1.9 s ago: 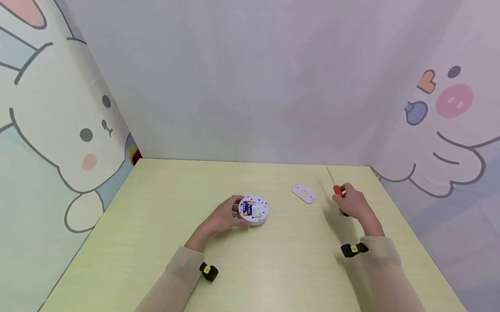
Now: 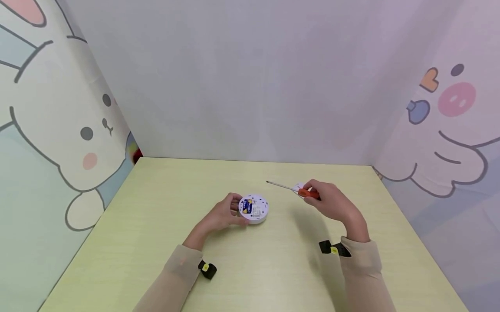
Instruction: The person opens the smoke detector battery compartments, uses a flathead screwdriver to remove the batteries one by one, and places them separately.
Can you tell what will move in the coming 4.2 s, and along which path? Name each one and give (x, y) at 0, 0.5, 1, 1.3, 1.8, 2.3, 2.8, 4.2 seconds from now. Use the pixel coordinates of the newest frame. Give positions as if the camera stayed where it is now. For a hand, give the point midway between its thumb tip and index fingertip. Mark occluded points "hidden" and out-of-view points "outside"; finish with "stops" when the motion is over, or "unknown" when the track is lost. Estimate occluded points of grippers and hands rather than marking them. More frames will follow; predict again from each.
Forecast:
screwdriver with red and black handle: (301, 192) (301, 192) (301, 192) (301, 192) (300, 192) (297, 193) (293, 198) (289, 196)
right hand: (305, 198) (306, 198) (306, 198) (306, 199) (305, 199) (302, 200) (297, 204) (295, 201)

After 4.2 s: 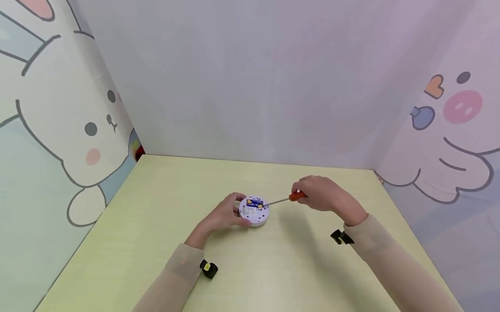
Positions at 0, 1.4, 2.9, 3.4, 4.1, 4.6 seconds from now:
screwdriver with red and black handle: (292, 198) (289, 192) (296, 203) (295, 205) stops
right hand: (299, 203) (296, 195) (303, 209) (302, 212) stops

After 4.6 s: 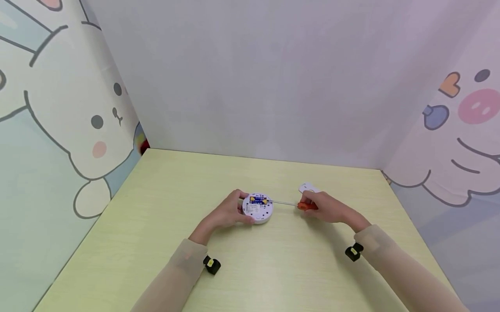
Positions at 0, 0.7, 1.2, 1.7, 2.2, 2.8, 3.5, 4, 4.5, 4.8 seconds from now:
screwdriver with red and black handle: (299, 205) (302, 205) (303, 206) (307, 202) (311, 190) (308, 194) stops
right hand: (305, 213) (309, 213) (309, 213) (315, 208) (318, 198) (314, 200) stops

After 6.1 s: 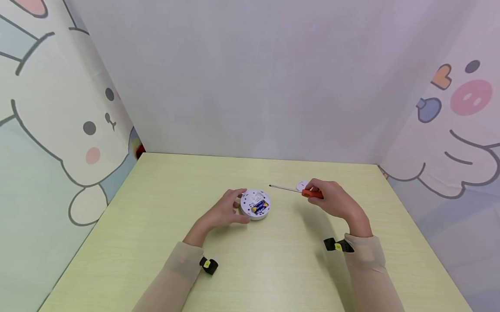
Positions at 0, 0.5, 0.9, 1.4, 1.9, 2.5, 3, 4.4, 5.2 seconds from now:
screwdriver with red and black handle: (304, 193) (303, 193) (304, 193) (303, 193) (303, 193) (302, 198) (298, 199) (286, 196) (289, 196)

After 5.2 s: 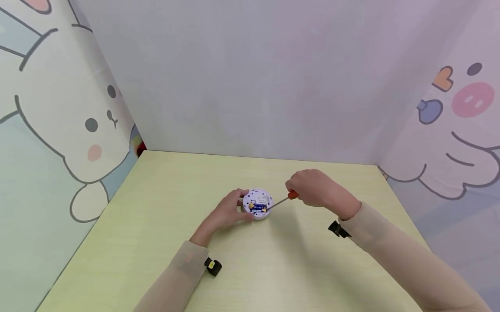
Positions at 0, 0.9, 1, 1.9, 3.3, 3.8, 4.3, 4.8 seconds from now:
screwdriver with red and black handle: (291, 196) (302, 196) (302, 198) (297, 204) (298, 205) (306, 199) (319, 188) (335, 185)
right hand: (302, 198) (306, 208) (306, 209) (304, 215) (306, 216) (313, 208) (327, 196) (341, 192)

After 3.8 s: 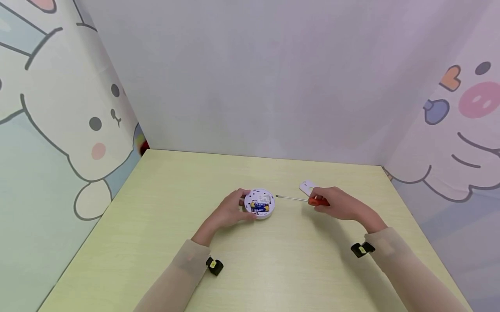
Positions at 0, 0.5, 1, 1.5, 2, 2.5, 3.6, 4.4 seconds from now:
screwdriver with red and black handle: (310, 201) (324, 190) (340, 186) (343, 193) (344, 195) (343, 199) (334, 190) (334, 190)
right hand: (316, 209) (330, 196) (345, 192) (349, 196) (346, 199) (347, 201) (348, 198) (319, 180)

